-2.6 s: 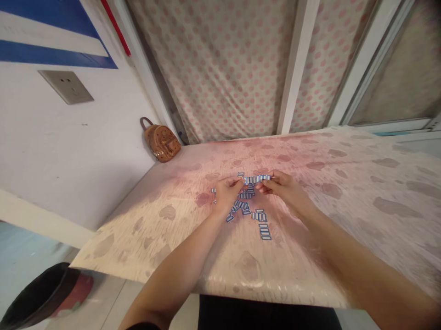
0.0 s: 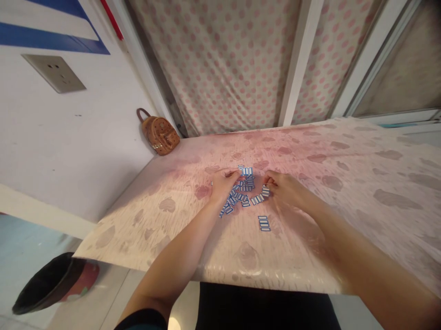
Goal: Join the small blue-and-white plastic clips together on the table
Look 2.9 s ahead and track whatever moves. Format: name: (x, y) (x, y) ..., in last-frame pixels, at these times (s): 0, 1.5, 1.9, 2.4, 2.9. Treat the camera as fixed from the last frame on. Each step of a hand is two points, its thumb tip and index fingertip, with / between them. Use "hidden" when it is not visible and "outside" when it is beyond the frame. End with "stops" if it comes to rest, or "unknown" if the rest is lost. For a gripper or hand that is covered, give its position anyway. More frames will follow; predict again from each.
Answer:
stack of blue-and-white clips: (247, 171) (257, 172) stops
blue-and-white plastic clip: (265, 191) (260, 171) hidden hidden hidden
left hand: (242, 171)/(244, 172) (253, 173)/(255, 174) (249, 172)/(251, 172) stops
right hand: (269, 185)/(264, 186) (260, 172)/(265, 173) (258, 178)/(251, 168) (261, 172)/(260, 179) (261, 173)/(261, 179)

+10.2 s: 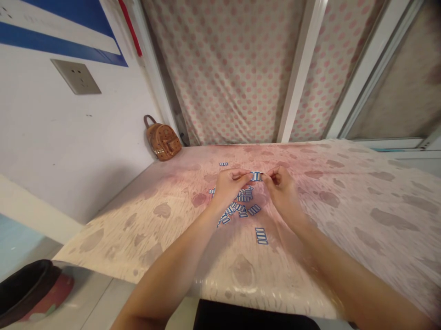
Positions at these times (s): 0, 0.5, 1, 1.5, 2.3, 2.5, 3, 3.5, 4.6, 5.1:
stack of blue-and-white clips: (256, 176) (259, 175) (260, 175) (257, 176) (253, 179) (253, 177) (254, 178) (254, 177) (263, 172) (265, 171)
blue-and-white plastic clip: hidden hidden hidden (217, 182) (248, 178) hidden hidden hidden hidden hidden
left hand: (253, 175)/(254, 175) (226, 169)/(226, 168) (218, 188)/(215, 188) (214, 183)/(214, 183) (248, 176)/(246, 177) (249, 176)/(248, 177) (253, 178)/(252, 179) (250, 176)/(249, 177) (243, 183)/(239, 185) (241, 183)/(238, 183)
right hand: (264, 174)/(267, 179) (263, 175)/(263, 178) (263, 173)/(264, 179) (261, 176)/(262, 180) (258, 179)/(257, 183) (259, 178)/(258, 181) (259, 178)/(257, 180) (255, 181)/(258, 164) (268, 172)/(267, 178) (269, 170)/(269, 178)

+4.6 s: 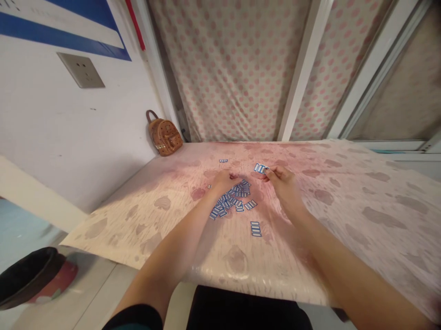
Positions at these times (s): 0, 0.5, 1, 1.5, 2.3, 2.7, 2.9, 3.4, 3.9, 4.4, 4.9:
stack of blue-and-white clips: (260, 169) (262, 168) (259, 168) (253, 175) (255, 172) (255, 172) (257, 172) (257, 172) (257, 171) (258, 174) (254, 170)
left hand: (241, 180)/(237, 182) (240, 179)/(237, 180) (240, 190)/(237, 188) (242, 173)/(243, 171) (250, 171)/(252, 173) (254, 171)/(252, 173) (255, 169)/(254, 172) (257, 171)/(255, 173) (256, 170)/(253, 173) (257, 172)/(255, 175) (253, 169)/(249, 174)
right hand: (265, 169)/(264, 175) (266, 167)/(266, 175) (264, 169)/(263, 176) (258, 175)/(256, 179) (262, 173)/(260, 177) (262, 173)/(261, 178) (263, 172)/(261, 177) (262, 173)/(260, 176) (255, 178)/(255, 161) (256, 178)/(250, 168) (254, 177)/(254, 164)

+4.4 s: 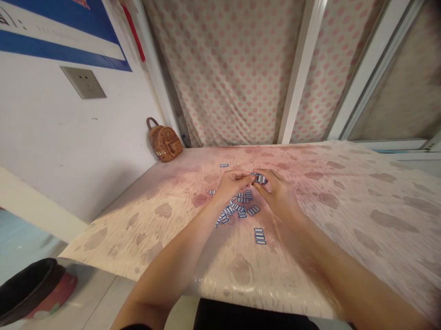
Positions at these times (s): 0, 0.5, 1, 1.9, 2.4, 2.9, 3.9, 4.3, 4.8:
stack of blue-and-white clips: (260, 179) (255, 175) (253, 176) (260, 174) (258, 176) (255, 177) (254, 179) (254, 179) (232, 166)
blue-and-white plastic clip: hidden hidden hidden hidden (229, 189) (247, 176) hidden hidden hidden
left hand: (259, 177)/(256, 179) (254, 174)/(250, 179) (255, 177)/(253, 181) (220, 191)/(218, 188) (226, 190)/(226, 188) (246, 176)/(246, 178) (254, 179)/(255, 180) (251, 177)/(252, 179) (228, 166)/(231, 169)
right hand: (257, 183)/(252, 173) (255, 181)/(255, 169) (258, 179)/(258, 182) (265, 175)/(267, 180) (264, 177)/(265, 181) (260, 178)/(262, 183) (260, 180)/(263, 181) (261, 178)/(260, 184) (248, 202)/(235, 202)

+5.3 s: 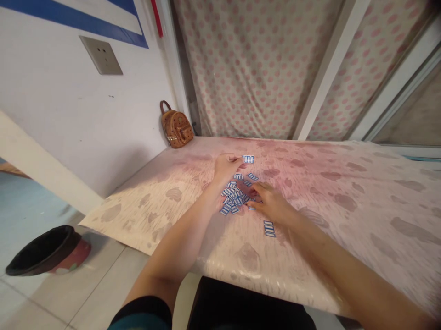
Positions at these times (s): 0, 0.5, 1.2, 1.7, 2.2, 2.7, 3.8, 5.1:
stack of blue-and-white clips: (248, 159) (249, 160) (262, 167) (266, 168) (271, 170) (271, 170) (235, 159) (244, 161)
blue-and-white plastic clip: hidden (259, 192) (280, 170) (275, 169) (275, 170) hidden hidden hidden
left hand: (243, 159)/(246, 161) (244, 159)/(247, 161) (258, 166)/(260, 169) (262, 168)/(265, 169) (268, 169)/(269, 171) (269, 169)/(269, 171) (238, 159)/(232, 160) outside
right hand: (250, 200)/(250, 196) (261, 187)/(257, 192) (284, 170)/(282, 179) (276, 172)/(281, 176) (275, 173)/(279, 177) (277, 170)/(280, 171) (281, 172)/(278, 174) (298, 164)/(298, 169)

